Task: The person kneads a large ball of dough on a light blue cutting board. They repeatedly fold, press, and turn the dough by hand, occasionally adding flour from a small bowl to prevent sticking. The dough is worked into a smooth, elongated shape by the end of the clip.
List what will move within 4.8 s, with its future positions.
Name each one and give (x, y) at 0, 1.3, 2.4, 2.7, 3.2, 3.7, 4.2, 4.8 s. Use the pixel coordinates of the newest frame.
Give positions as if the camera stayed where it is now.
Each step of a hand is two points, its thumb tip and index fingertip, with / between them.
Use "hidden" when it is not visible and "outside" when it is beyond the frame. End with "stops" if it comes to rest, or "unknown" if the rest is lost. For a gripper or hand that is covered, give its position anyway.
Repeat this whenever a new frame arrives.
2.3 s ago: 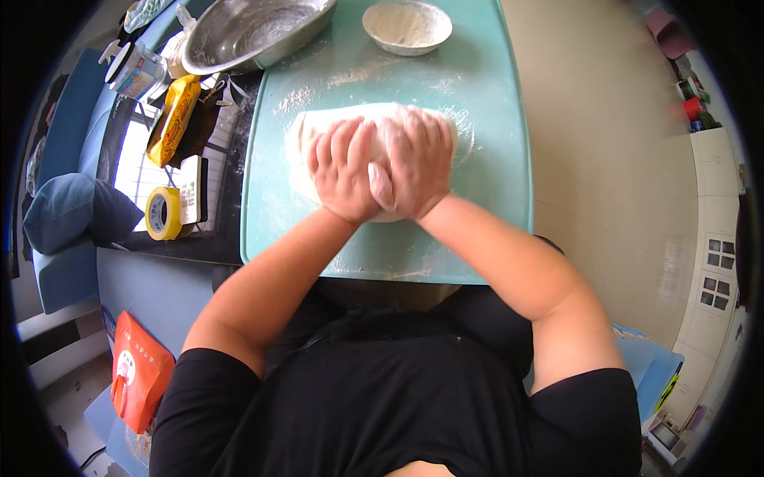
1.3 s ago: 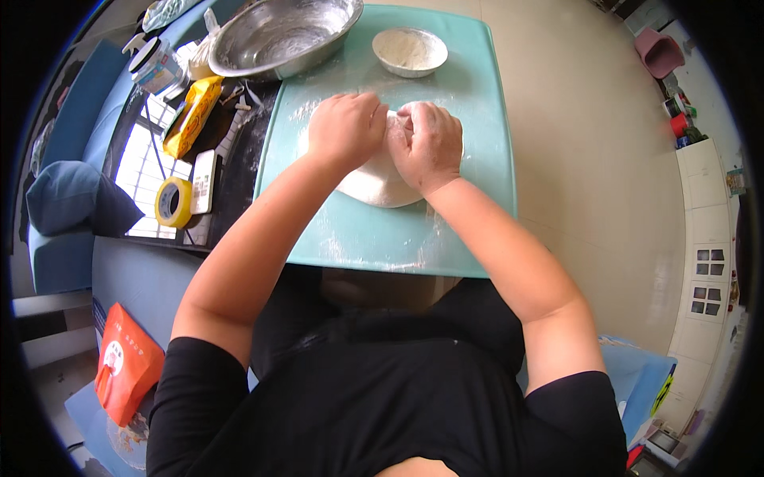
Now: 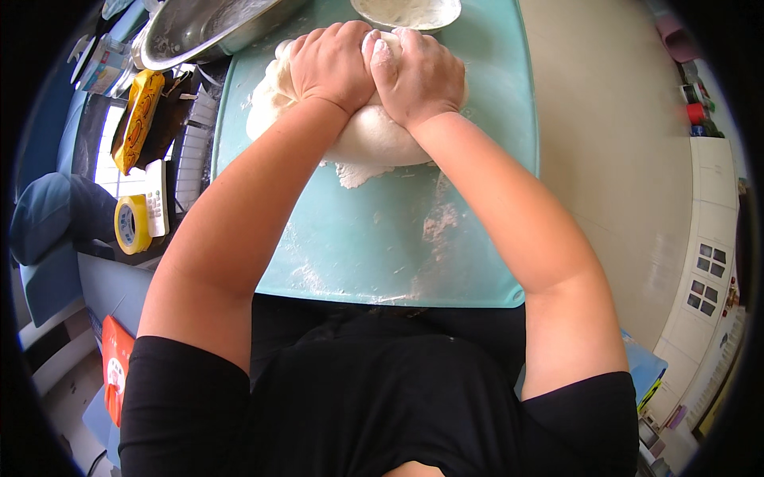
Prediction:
large white lump of dough: (361, 105) (358, 122) (317, 206) (322, 206) (321, 201) (316, 206) (320, 205) (353, 139)
left hand: (375, 37)/(367, 34) (365, 85)/(358, 68) (318, 241)/(281, 194) (333, 251)/(295, 198) (330, 247)/(292, 197) (330, 250)/(292, 197) (324, 240)/(287, 187) (399, 78)/(367, 63)
right hand: (378, 46)/(399, 42) (382, 103)/(400, 76) (383, 128)/(384, 100) (287, 78)/(279, 67) (399, 102)/(391, 107) (397, 15)/(398, 12) (376, 104)/(368, 84) (397, 202)/(428, 126)

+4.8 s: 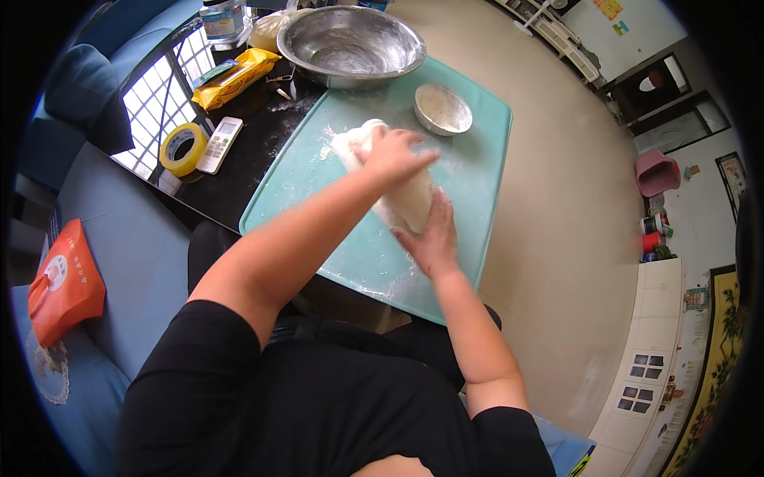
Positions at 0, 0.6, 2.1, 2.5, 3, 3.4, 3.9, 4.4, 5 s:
large white lump of dough: (390, 179) (393, 177) (373, 195) (379, 201) (384, 200) (387, 193) (380, 197) (383, 190) (384, 202)
left hand: (434, 153)/(415, 140) (379, 193)/(364, 177) (360, 219)/(354, 221) (408, 182)/(385, 184) (425, 173)/(406, 176) (387, 171)/(378, 178) (379, 252)/(365, 247) (382, 206)/(371, 211) (398, 131)/(387, 146)
right hand: (399, 228)/(436, 188) (393, 218)/(421, 212) (396, 191)/(402, 195) (375, 242)/(387, 248) (354, 236)/(355, 234) (403, 220)/(404, 228) (389, 242)/(401, 247) (412, 215)/(413, 230) (444, 137)/(424, 150)

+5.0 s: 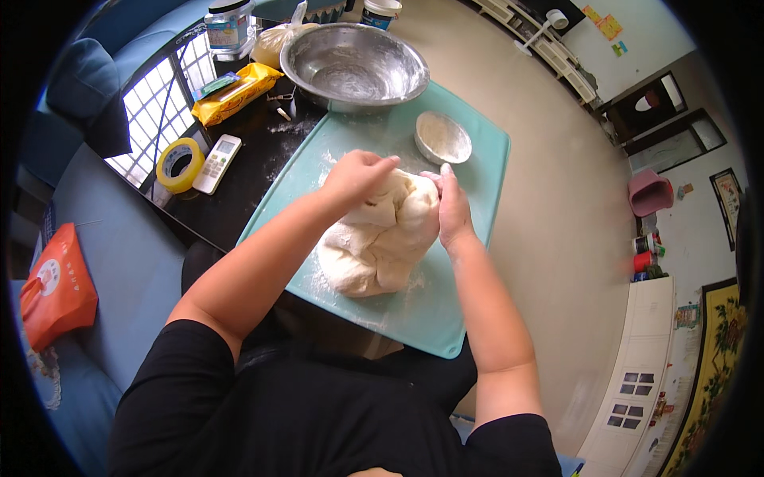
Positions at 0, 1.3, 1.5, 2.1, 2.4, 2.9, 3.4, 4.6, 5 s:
large white lump of dough: (378, 231) (376, 220) (377, 235) (372, 253) (375, 232) (376, 223) (367, 252) (374, 229) (367, 249)
left hand: (395, 161)/(383, 173) (400, 150)/(387, 149) (412, 159)/(400, 161) (383, 270)/(396, 216) (393, 213)/(401, 173) (400, 182)/(401, 156) (354, 277)/(374, 221) (365, 225)/(390, 168) (342, 280)/(373, 238)
right hand: (441, 168)/(420, 179) (409, 156)/(414, 163) (415, 178)/(424, 171) (377, 266)/(406, 217) (395, 216)/(412, 181) (404, 189)/(418, 177) (364, 278)/(401, 224) (385, 223)/(423, 179) (378, 275)/(386, 239)

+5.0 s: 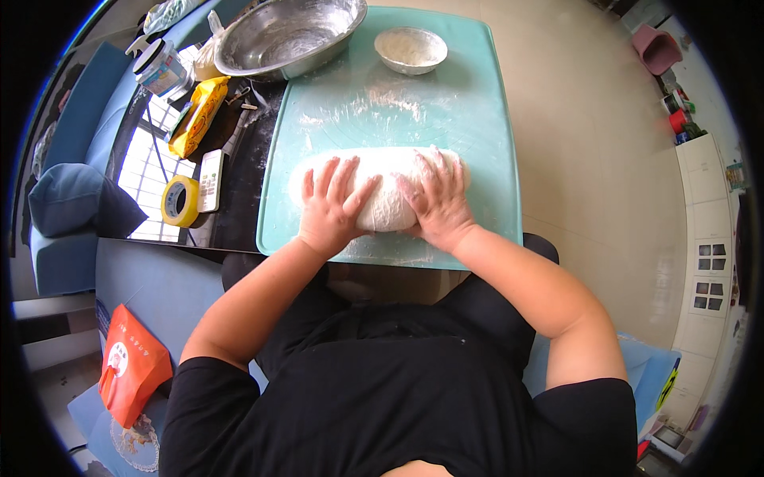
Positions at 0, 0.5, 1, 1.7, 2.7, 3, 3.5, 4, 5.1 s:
large white lump of dough: (381, 188) (375, 134) (380, 138) (379, 157) (383, 179) (387, 174) (387, 146) (382, 182) (381, 138)
left hand: (370, 230)/(377, 174) (363, 128)/(364, 90) (367, 146)/(367, 99) (381, 143)/(371, 122) (385, 170)/(382, 144) (390, 163)/(385, 136) (400, 85)/(388, 92) (385, 107)/(369, 115) (358, 100)/(349, 102)
right hand: (406, 210)/(393, 170) (393, 140)/(393, 88) (404, 144)/(404, 101) (392, 138)/(396, 119) (402, 169)/(408, 140) (405, 160)/(406, 134) (410, 84)/(415, 93) (388, 131)/(402, 118) (391, 102)/(403, 103)

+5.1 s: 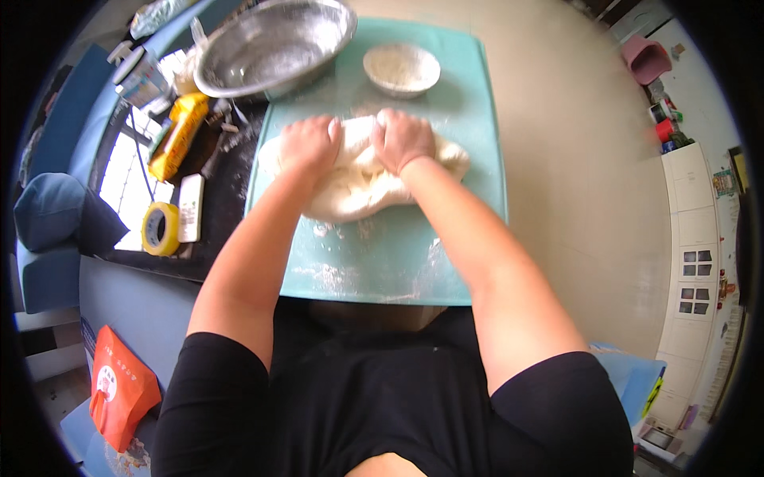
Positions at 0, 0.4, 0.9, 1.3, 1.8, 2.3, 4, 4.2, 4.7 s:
large white lump of dough: (362, 165) (361, 212) (359, 207) (361, 172) (363, 185) (362, 222) (359, 154) (360, 158) (358, 217)
left hand: (337, 124)/(328, 125) (354, 190)/(348, 172) (354, 200)/(348, 168) (353, 120)/(343, 125) (357, 129)/(340, 140) (366, 227)/(352, 192) (356, 101)/(349, 114) (359, 127)/(348, 129) (339, 208)/(331, 192)
right hand: (373, 127)/(385, 126) (361, 195)/(377, 187) (363, 197)/(370, 171) (366, 109)/(370, 122) (372, 157)/(386, 143) (371, 238)/(376, 201) (373, 106)/(380, 106) (374, 133)/(380, 119) (391, 219)/(400, 193)

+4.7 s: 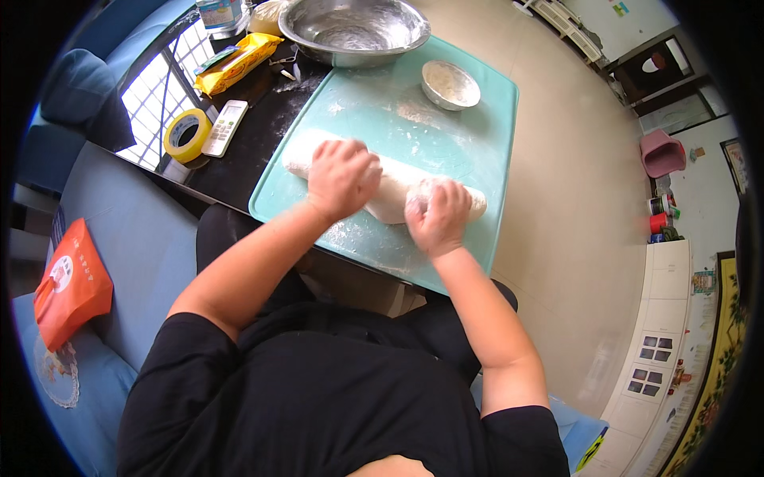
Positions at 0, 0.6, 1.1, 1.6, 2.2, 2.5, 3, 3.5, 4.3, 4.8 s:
large white lump of dough: (386, 186) (381, 176) (389, 157) (392, 156) (400, 177) (381, 200) (378, 198) (382, 193) (392, 183) (380, 207)
left hand: (373, 172)/(372, 157) (358, 151)/(351, 136) (355, 153)/(350, 110) (336, 164)/(339, 127) (370, 198)/(390, 200) (373, 213)/(368, 220) (403, 146)/(393, 167) (404, 127)/(395, 135) (351, 231)/(374, 208) (370, 172)/(357, 160)
right hand: (411, 199)/(426, 180) (430, 179)/(440, 164) (433, 169)/(447, 145) (442, 195)/(468, 156) (420, 150)/(435, 118) (403, 201)/(403, 177) (402, 185)/(413, 195) (383, 160)/(390, 161) (408, 249)/(416, 215) (403, 213)/(419, 193)

